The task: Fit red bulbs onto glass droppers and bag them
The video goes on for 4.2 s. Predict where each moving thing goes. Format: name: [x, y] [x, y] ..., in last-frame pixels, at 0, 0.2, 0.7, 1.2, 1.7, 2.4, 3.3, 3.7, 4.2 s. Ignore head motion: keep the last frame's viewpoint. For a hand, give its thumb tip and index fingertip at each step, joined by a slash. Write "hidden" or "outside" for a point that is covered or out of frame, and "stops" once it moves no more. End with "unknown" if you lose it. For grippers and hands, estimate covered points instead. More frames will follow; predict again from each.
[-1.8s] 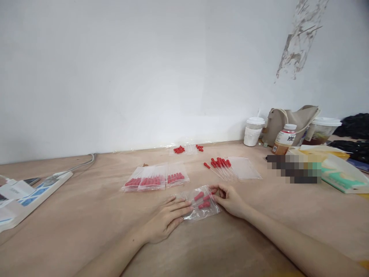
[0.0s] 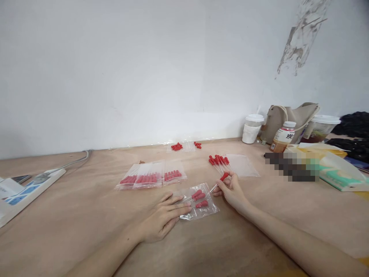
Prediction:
glass dropper with red bulb: [219, 182] [218, 183] [200, 200] [195, 202] [195, 202] hidden hidden hidden hidden
glass dropper with red bulb: hidden hidden hidden hidden [222, 162] [227, 176] [222, 185] [220, 187] [209, 198]
right hand: [216, 179]/[224, 174] [220, 177]/[226, 176] [208, 197]/[205, 198] [218, 179]/[218, 179] [218, 162]/[222, 163] [223, 177]/[233, 162] [221, 183]/[224, 175] [220, 186]/[222, 177] [214, 198]/[211, 195]

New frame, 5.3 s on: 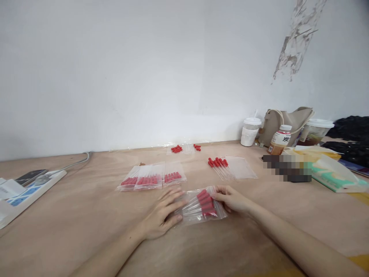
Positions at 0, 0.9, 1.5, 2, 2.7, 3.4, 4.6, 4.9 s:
clear zip bag: [202, 205] [184, 171] stops
clear zip bag: [241, 167] [241, 167] [239, 165] [237, 166] [177, 199] [182, 212] [194, 207] [194, 207]
glass dropper with red bulb: hidden hidden hidden hidden [238, 168] [239, 162] [224, 183] [223, 184]
left hand: [181, 215]/[189, 202] [170, 197]/[171, 189] [173, 201]/[171, 183] [173, 201]/[171, 185] [172, 195]/[174, 184] [179, 227]/[179, 212] [183, 218]/[189, 202] [184, 219]/[194, 210]
right hand: [210, 195]/[211, 199] [190, 178]/[190, 177] [235, 168]/[239, 169] [236, 168]/[238, 171] [190, 205]/[189, 208] [235, 161]/[236, 157] [221, 179]/[227, 171] [221, 180]/[226, 173]

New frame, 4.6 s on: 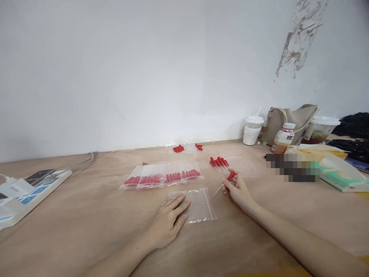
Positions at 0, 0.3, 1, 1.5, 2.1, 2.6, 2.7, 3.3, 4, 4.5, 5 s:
glass dropper with red bulb: [226, 182] [225, 182] [208, 202] [202, 205] [201, 211] stops
glass dropper with red bulb: hidden hidden hidden hidden hidden hidden hidden [222, 167] [228, 178] [233, 181] [216, 195]
left hand: [185, 216]/[191, 201] [186, 217]/[196, 208] [188, 216]/[194, 201] [186, 215]/[191, 200] [181, 217]/[190, 210] [182, 220]/[190, 210] [182, 220]/[191, 210] [183, 219]/[191, 210] [183, 221]/[192, 211] [183, 220]/[192, 212] [183, 220]/[189, 199]
right hand: [223, 178]/[228, 170] [223, 178]/[228, 172] [213, 204]/[214, 201] [210, 206]/[208, 204] [221, 192]/[220, 193] [220, 167]/[226, 166] [216, 168]/[223, 167] [219, 169]/[224, 166] [227, 173]/[231, 168] [231, 178]/[238, 172] [221, 187]/[220, 186]

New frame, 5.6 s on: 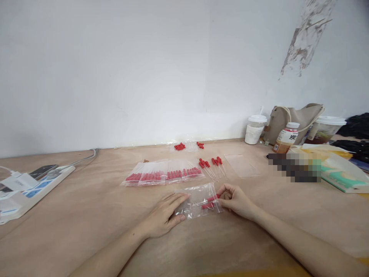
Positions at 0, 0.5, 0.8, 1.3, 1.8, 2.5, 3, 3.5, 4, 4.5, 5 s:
glass dropper with red bulb: hidden hidden [223, 163] [223, 160] [224, 180] [207, 195] [196, 196] [196, 196] [196, 196] [196, 196] hidden
glass dropper with red bulb: hidden hidden hidden hidden hidden hidden hidden [224, 164] [226, 177] [209, 191] [197, 198]
left hand: [184, 217]/[190, 196] [183, 216]/[193, 204] [184, 217]/[191, 204] [184, 218]/[192, 204] [184, 217]/[192, 204] [184, 217]/[191, 198] [184, 217]/[193, 204] [183, 216]/[192, 203] [183, 215]/[192, 201] [183, 216]/[191, 198] [183, 216]/[192, 202]
right hand: [215, 200]/[218, 197] [216, 190]/[217, 195] [220, 166]/[224, 162] [219, 162]/[223, 154] [223, 177]/[228, 175] [213, 195]/[216, 193] [219, 177]/[219, 177] [224, 165]/[225, 160] [224, 175]/[230, 168] [213, 188]/[216, 186] [212, 187]/[210, 186]

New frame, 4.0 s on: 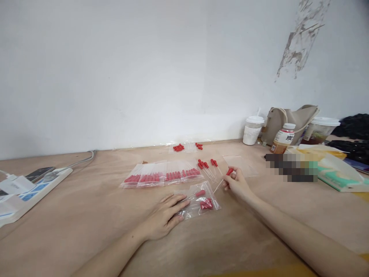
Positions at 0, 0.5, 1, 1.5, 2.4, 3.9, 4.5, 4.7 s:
clear zip bag: [199, 199] [198, 200] [197, 200] [197, 200] [200, 204] [199, 204] [201, 207] [203, 203]
glass dropper with red bulb: [225, 178] [208, 191] [196, 199] hidden hidden hidden hidden hidden
glass dropper with red bulb: hidden hidden [218, 167] [218, 167] [222, 181] [204, 197] hidden hidden
left hand: [182, 217]/[191, 202] [182, 217]/[191, 199] [182, 218]/[191, 203] [183, 219]/[188, 202] [184, 220]/[190, 204] [184, 220]/[191, 201] [184, 220]/[192, 201] [182, 217]/[186, 194]
right hand: [223, 175]/[228, 168] [212, 189]/[215, 186] [211, 188]/[209, 187] [217, 167]/[220, 165] [221, 177]/[227, 176] [206, 188]/[209, 193] [207, 196]/[207, 196] [212, 189]/[214, 192]

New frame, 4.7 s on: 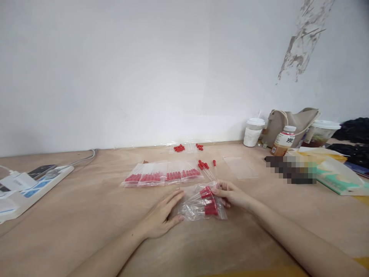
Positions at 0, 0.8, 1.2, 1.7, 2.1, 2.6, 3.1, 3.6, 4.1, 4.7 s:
clear zip bag: [204, 202] [180, 172] stops
clear zip bag: [241, 168] [241, 168] [236, 165] [221, 157] [190, 190] [197, 208] [197, 205] stops
glass dropper with red bulb: [215, 168] [215, 168] [215, 168] [215, 168] [215, 168] [215, 168] [218, 165] [224, 181] [217, 183] [204, 201]
left hand: [182, 216]/[186, 193] [181, 216]/[185, 199] [182, 216]/[186, 199] [181, 215]/[185, 194] [176, 201]/[182, 196] [183, 229]/[193, 212] [184, 221]/[193, 206] [182, 222]/[191, 210] [183, 222]/[191, 207] [184, 221]/[192, 205]
right hand: [212, 189]/[214, 193] [184, 179]/[190, 176] [232, 167]/[237, 167] [222, 163]/[223, 163] [194, 205]/[191, 198] [219, 178]/[220, 179] [217, 164]/[219, 157] [222, 178]/[227, 169] [219, 179]/[222, 176] [212, 202]/[211, 199]

